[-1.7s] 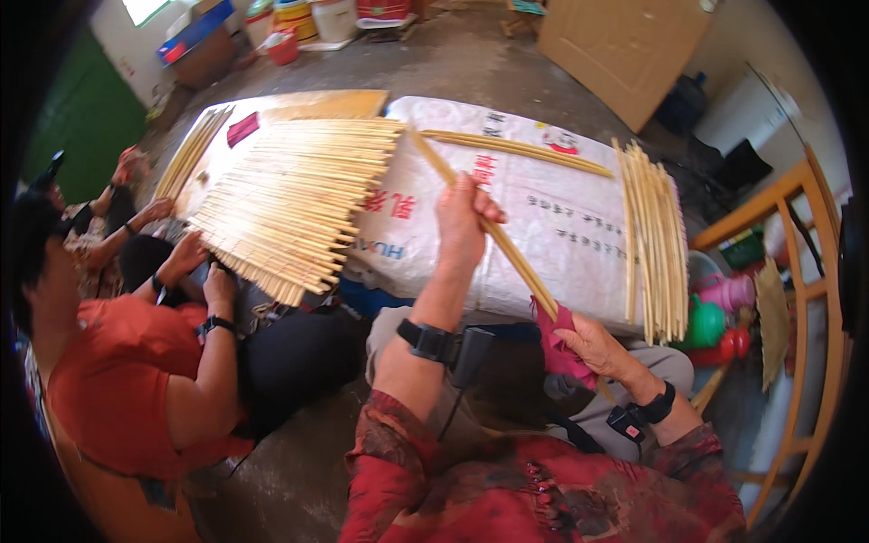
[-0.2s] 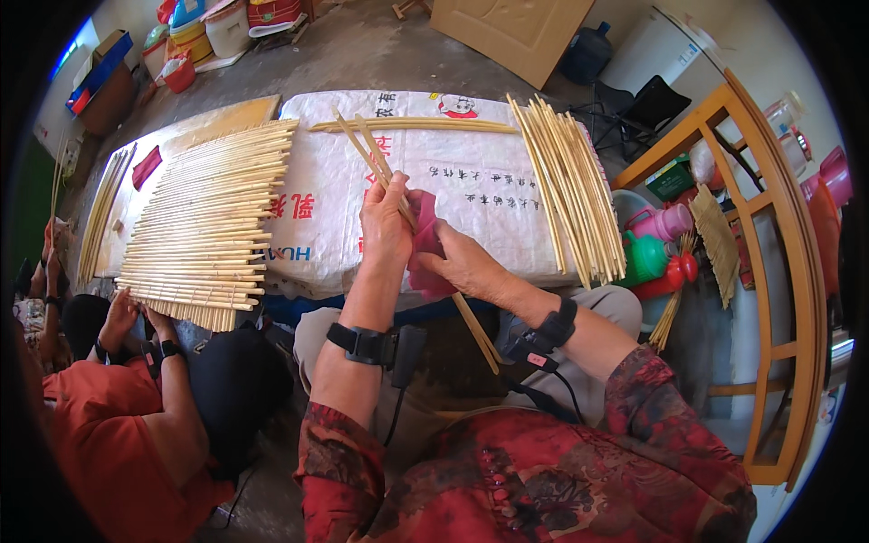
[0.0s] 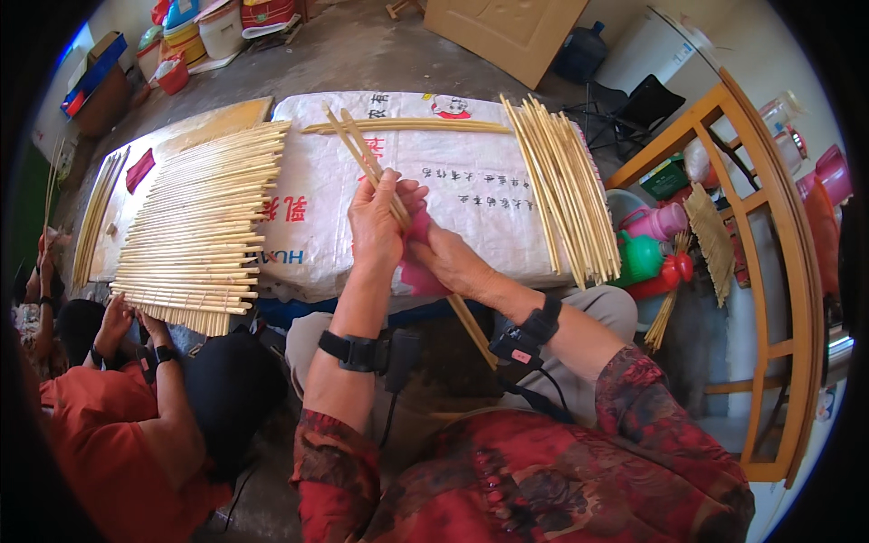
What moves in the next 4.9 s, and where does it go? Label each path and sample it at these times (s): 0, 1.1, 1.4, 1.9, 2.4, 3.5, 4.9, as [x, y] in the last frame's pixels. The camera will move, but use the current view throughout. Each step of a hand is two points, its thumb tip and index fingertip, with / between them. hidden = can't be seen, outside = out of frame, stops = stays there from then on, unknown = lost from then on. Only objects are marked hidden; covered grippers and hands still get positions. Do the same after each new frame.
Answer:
pink cloth: [421, 255] [537, 301] [479, 330] [570, 262] [584, 241] hidden hidden
small bunch of straw stalks: [413, 236] [436, 276] [435, 263] [537, 157] [553, 193] hidden hidden
left hand: [387, 171]/[396, 177] [364, 170]/[383, 169] [349, 168]/[367, 165] [400, 173]/[417, 181] [422, 184]/[433, 190] [420, 196]/[427, 203] [431, 193]/[436, 199]
right hand: [411, 246]/[414, 233] [543, 297]/[526, 293] [481, 337]/[466, 326] [565, 247]/[566, 245] [572, 235]/[584, 230] [582, 345]/[580, 344] [595, 322]/[587, 318]

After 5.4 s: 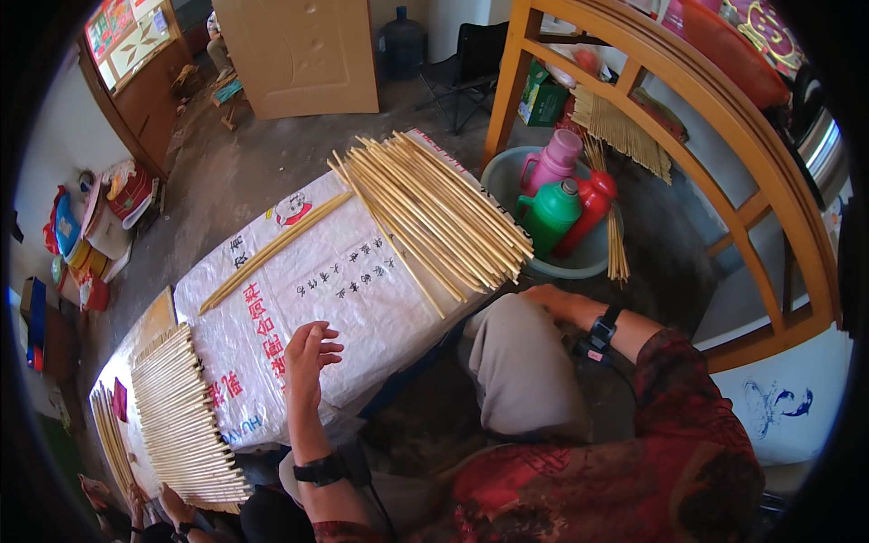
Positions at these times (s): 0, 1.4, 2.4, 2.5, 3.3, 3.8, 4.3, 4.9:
pink cloth: hidden [409, 303] [444, 235] [429, 236] [326, 251] [329, 272] [329, 268] [405, 215]
thin straw stalk: hidden [357, 242] [390, 223] [388, 224] hidden hidden hidden hidden
long straw stalk: hidden hidden hidden hidden [275, 262] [304, 298] [301, 290] [355, 241]
long straw stalk: hidden hidden hidden hidden [276, 265] [297, 305] stops
left hand: [315, 329]/[326, 327] [334, 348]/[340, 344] [332, 346]/[338, 342] [334, 346]/[341, 343] [338, 353]/[338, 349] [326, 349]/[326, 347] [304, 349]/[291, 344] [327, 343]/[321, 344]
right hand: [526, 324]/[519, 315] [385, 289]/[394, 286] [412, 223]/[422, 219] [398, 223]/[408, 220] [304, 235]/[303, 232] [323, 268]/[319, 266] [321, 265]/[316, 263] [382, 192]/[374, 179]

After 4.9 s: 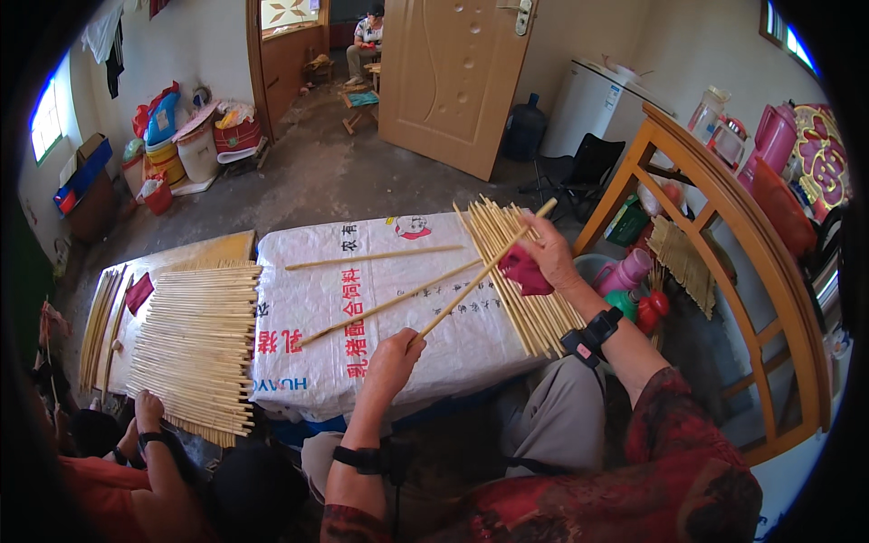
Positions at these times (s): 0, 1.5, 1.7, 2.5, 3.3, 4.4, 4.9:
pink cloth: [527, 269] [480, 309] [471, 313] [450, 311] [446, 289] [451, 332] [445, 329]
long straw stalk: [485, 271] [405, 277] [439, 286] [383, 274] [374, 267] [383, 277] [387, 278]
left hand: [421, 343]/[412, 344] [417, 330]/[420, 334] [446, 338]/[448, 336] [401, 325]/[408, 328] [395, 319]/[402, 321] [392, 325]/[399, 328] [397, 324]/[403, 328]
right hand: [518, 245]/[514, 232] [496, 287]/[482, 285] [492, 284]/[475, 284] [484, 331]/[478, 330] [469, 277]/[464, 275] [466, 322]/[468, 311] [495, 284]/[468, 307]

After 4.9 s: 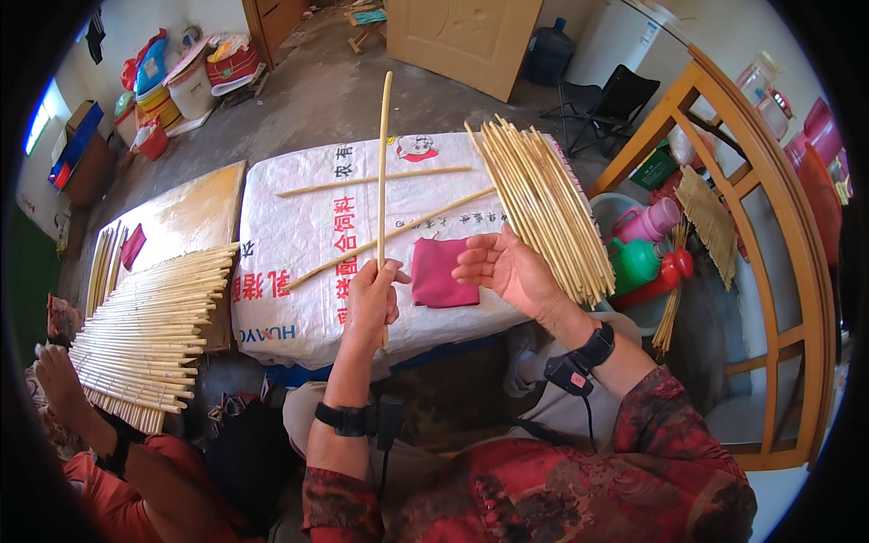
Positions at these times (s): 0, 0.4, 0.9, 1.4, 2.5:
long straw stalk: [382, 210] [388, 207] [393, 210] [386, 214] [411, 215]
right hand: [509, 225]/[476, 250] [488, 426]/[499, 412] outside/[513, 535] outside outside

